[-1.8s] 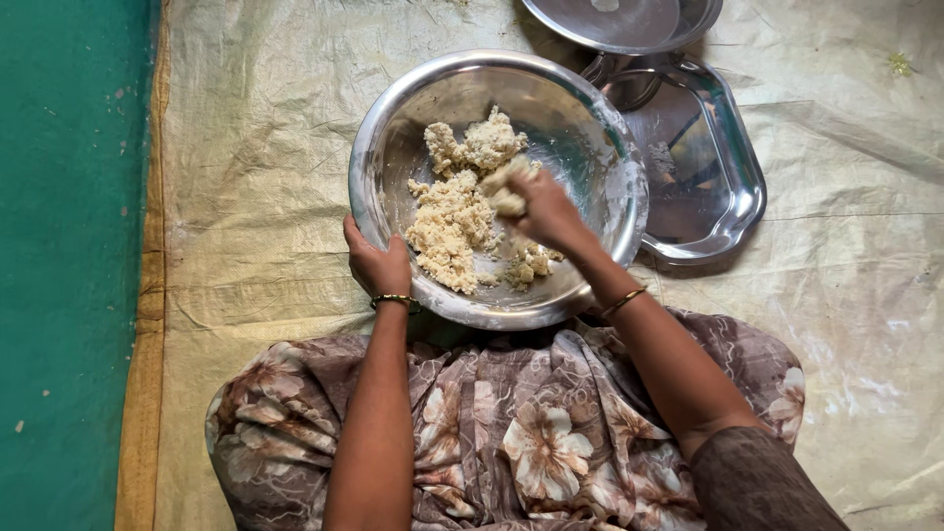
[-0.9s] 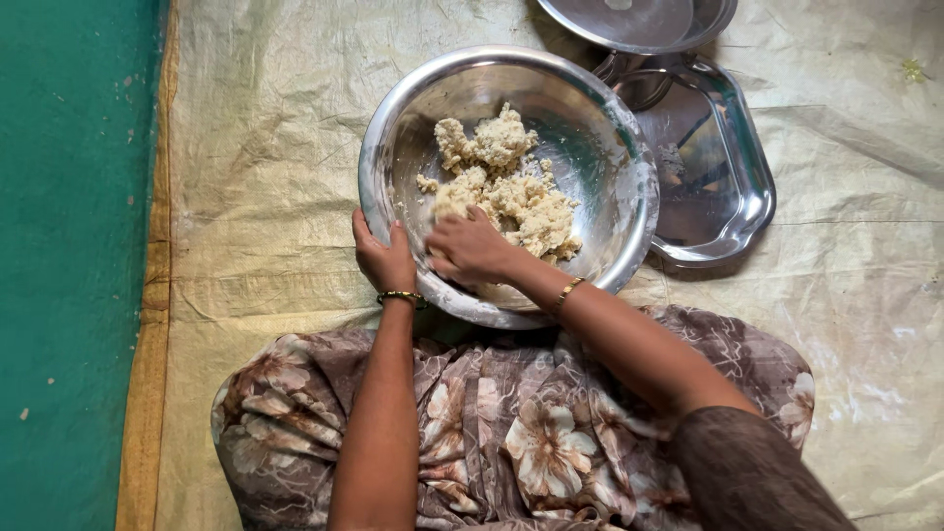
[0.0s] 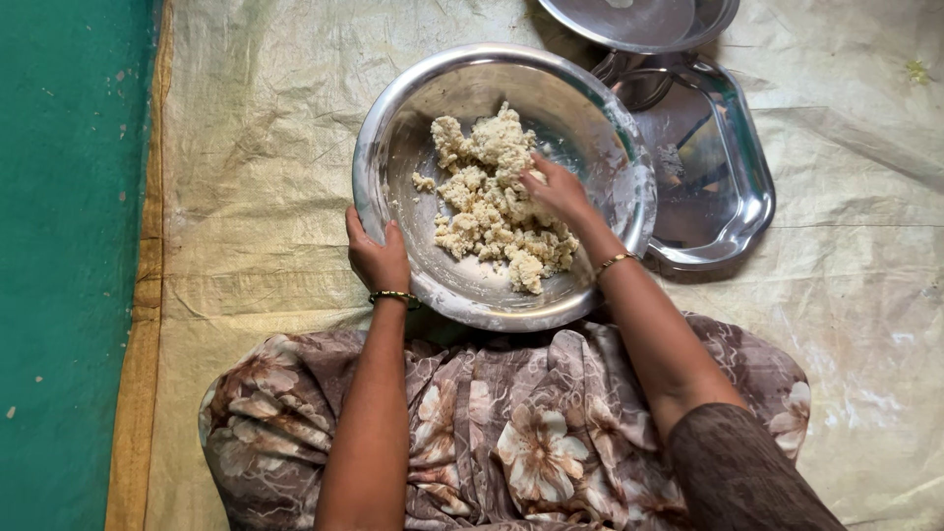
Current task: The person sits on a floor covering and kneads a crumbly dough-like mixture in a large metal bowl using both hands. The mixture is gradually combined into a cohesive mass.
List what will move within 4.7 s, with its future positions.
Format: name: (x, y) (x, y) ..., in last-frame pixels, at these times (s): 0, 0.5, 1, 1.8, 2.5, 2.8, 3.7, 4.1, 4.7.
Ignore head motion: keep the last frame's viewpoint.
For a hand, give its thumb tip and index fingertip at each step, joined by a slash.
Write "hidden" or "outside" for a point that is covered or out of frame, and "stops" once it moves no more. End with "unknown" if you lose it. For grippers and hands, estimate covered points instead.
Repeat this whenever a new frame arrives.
large steel mixing bowl: (504, 187) (505, 187) (498, 186) (497, 189) (500, 188) (501, 187) (504, 185) (510, 203) (509, 206)
pale crumbly dough: (499, 201) (481, 208) (479, 214) (484, 203) (489, 198) (482, 198) (487, 219) (506, 247) (498, 241)
left hand: (393, 222)/(350, 204) (392, 222)/(349, 207) (388, 223)/(348, 207) (388, 223)/(346, 206) (391, 223)/(349, 207) (391, 229)/(342, 209) (394, 236)/(345, 213) stops
right hand: (520, 172)/(531, 151) (428, 224)/(431, 201) (506, 300)/(490, 260) (521, 238)/(523, 198) (555, 175)/(555, 169) (513, 148)/(539, 119) (408, 232)/(403, 194) (479, 291)/(469, 263) (506, 212)/(514, 163)

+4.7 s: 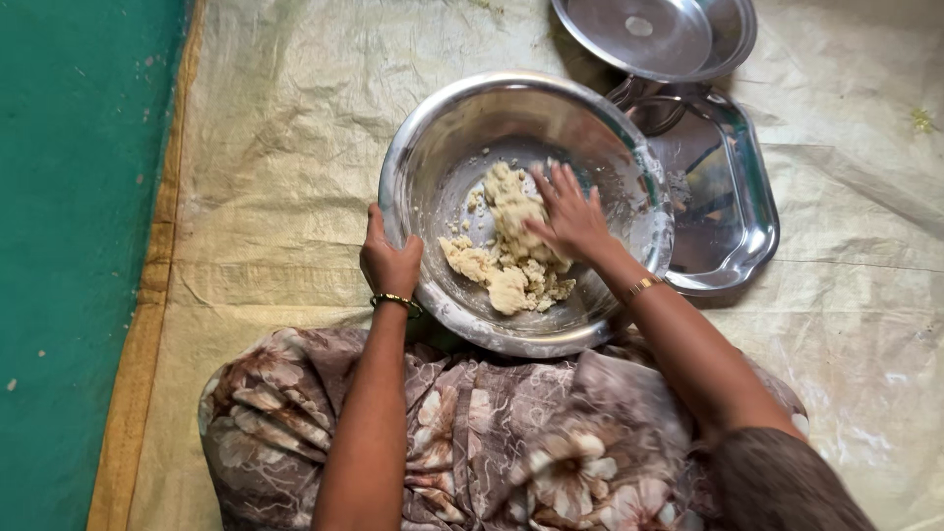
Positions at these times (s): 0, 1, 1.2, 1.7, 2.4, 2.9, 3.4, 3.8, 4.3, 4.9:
pale crumbly dough: (512, 248) (524, 252) (536, 260) (523, 251) (520, 247) (520, 238) (518, 247) (522, 248) (520, 251) (514, 251)
right hand: (521, 220)/(533, 172) (480, 295)/(475, 253) (506, 312)/(495, 259) (458, 292)/(444, 246) (446, 259)/(464, 234) (488, 235)/(467, 230) (511, 207)/(513, 194) (477, 238)/(476, 216) (503, 230)/(498, 228) (528, 201)/(520, 209)

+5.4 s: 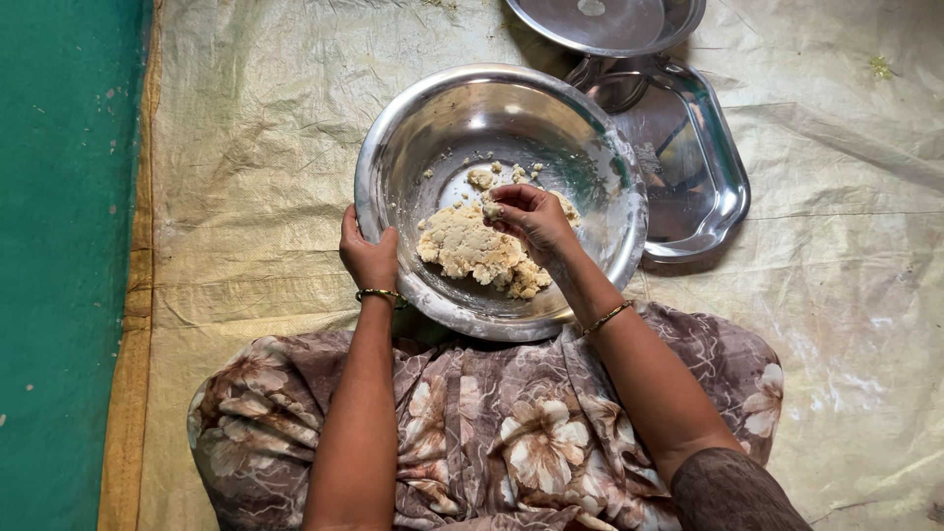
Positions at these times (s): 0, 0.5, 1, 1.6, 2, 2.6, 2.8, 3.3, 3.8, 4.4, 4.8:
right hand: (498, 205)/(494, 195) (501, 195)/(494, 186) (501, 202)/(487, 188) (502, 203)/(486, 189) (495, 204)/(487, 190) (523, 196)/(509, 179) (523, 178)/(508, 183) (494, 260)/(471, 205) (482, 209)/(475, 194) (533, 180)/(527, 161) (498, 213)/(516, 188)

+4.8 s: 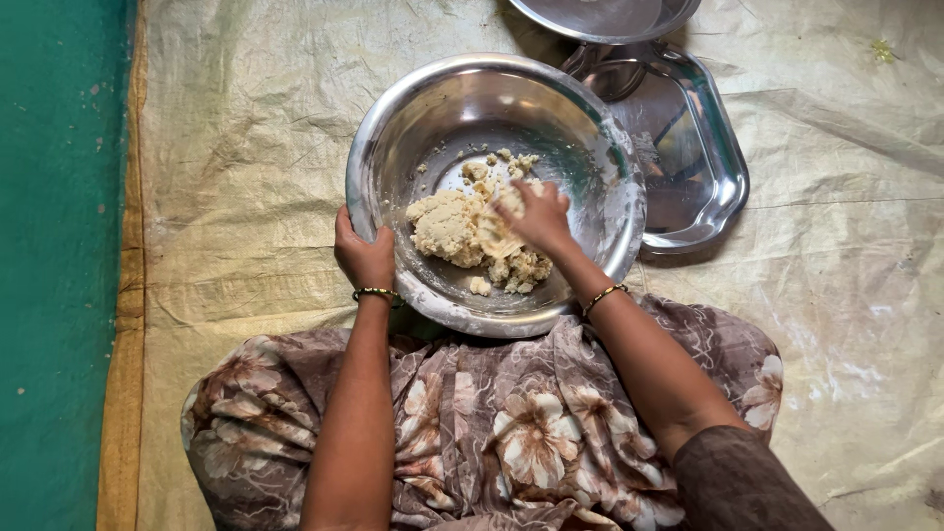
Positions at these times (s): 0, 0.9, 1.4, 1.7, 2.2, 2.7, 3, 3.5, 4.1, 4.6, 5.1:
pale crumbly dough: (485, 227) (485, 229) (486, 228) (486, 229) (469, 220) (507, 240) (509, 238) (491, 218) (504, 246) (485, 228) (490, 230)
right hand: (493, 207)/(512, 182) (514, 184)/(519, 173) (527, 184)/(518, 164) (520, 165)/(529, 139) (388, 193)/(417, 153) (498, 294)/(482, 250) (502, 307)/(483, 243) (429, 192)/(445, 176) (513, 288)/(489, 260) (453, 247)/(457, 187) (436, 213)/(424, 175)

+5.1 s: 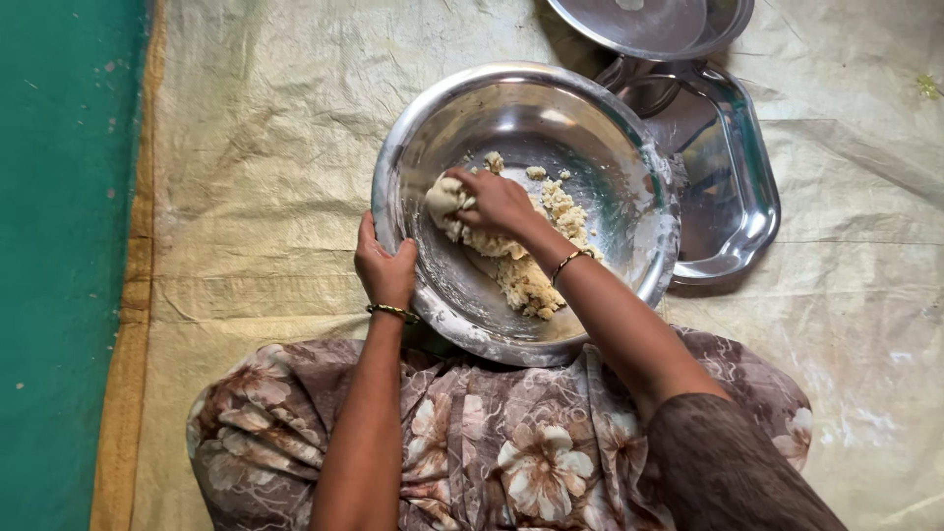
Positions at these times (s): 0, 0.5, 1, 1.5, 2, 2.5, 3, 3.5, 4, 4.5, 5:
pale crumbly dough: (509, 239) (508, 231) (505, 238) (501, 243) (509, 241) (501, 249) (505, 261) (545, 205) (506, 218) (500, 254) (497, 250)
right hand: (454, 217)/(444, 177) (469, 212)/(473, 173) (503, 238)/(484, 243) (544, 162)/(537, 165) (536, 183)/(562, 159) (443, 201)/(439, 178) (467, 294)/(451, 242) (531, 164)/(552, 124) (464, 165)/(456, 150) (481, 294)/(464, 289) (535, 214)/(529, 198)

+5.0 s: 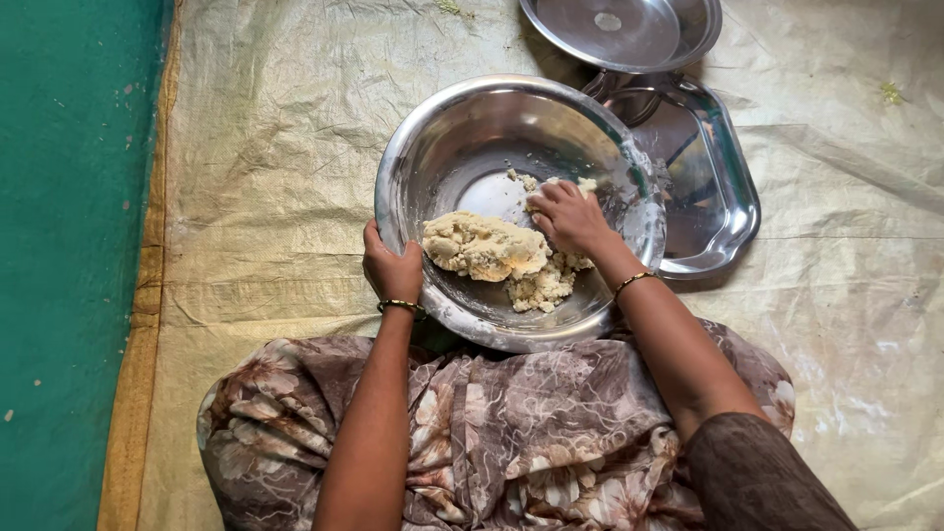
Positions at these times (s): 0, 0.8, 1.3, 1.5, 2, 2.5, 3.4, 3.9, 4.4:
pale crumbly dough: (501, 251) (486, 246) (492, 246) (491, 246) (482, 237) (486, 219) (548, 176) (503, 214) (489, 237)
right hand: (538, 215)/(532, 199) (527, 306)/(548, 289) (560, 269)/(566, 248) (545, 244)/(543, 207) (450, 268)/(434, 216) (464, 218)/(448, 170) (537, 161)/(542, 118) (474, 238)/(464, 199) (501, 242)/(513, 236)

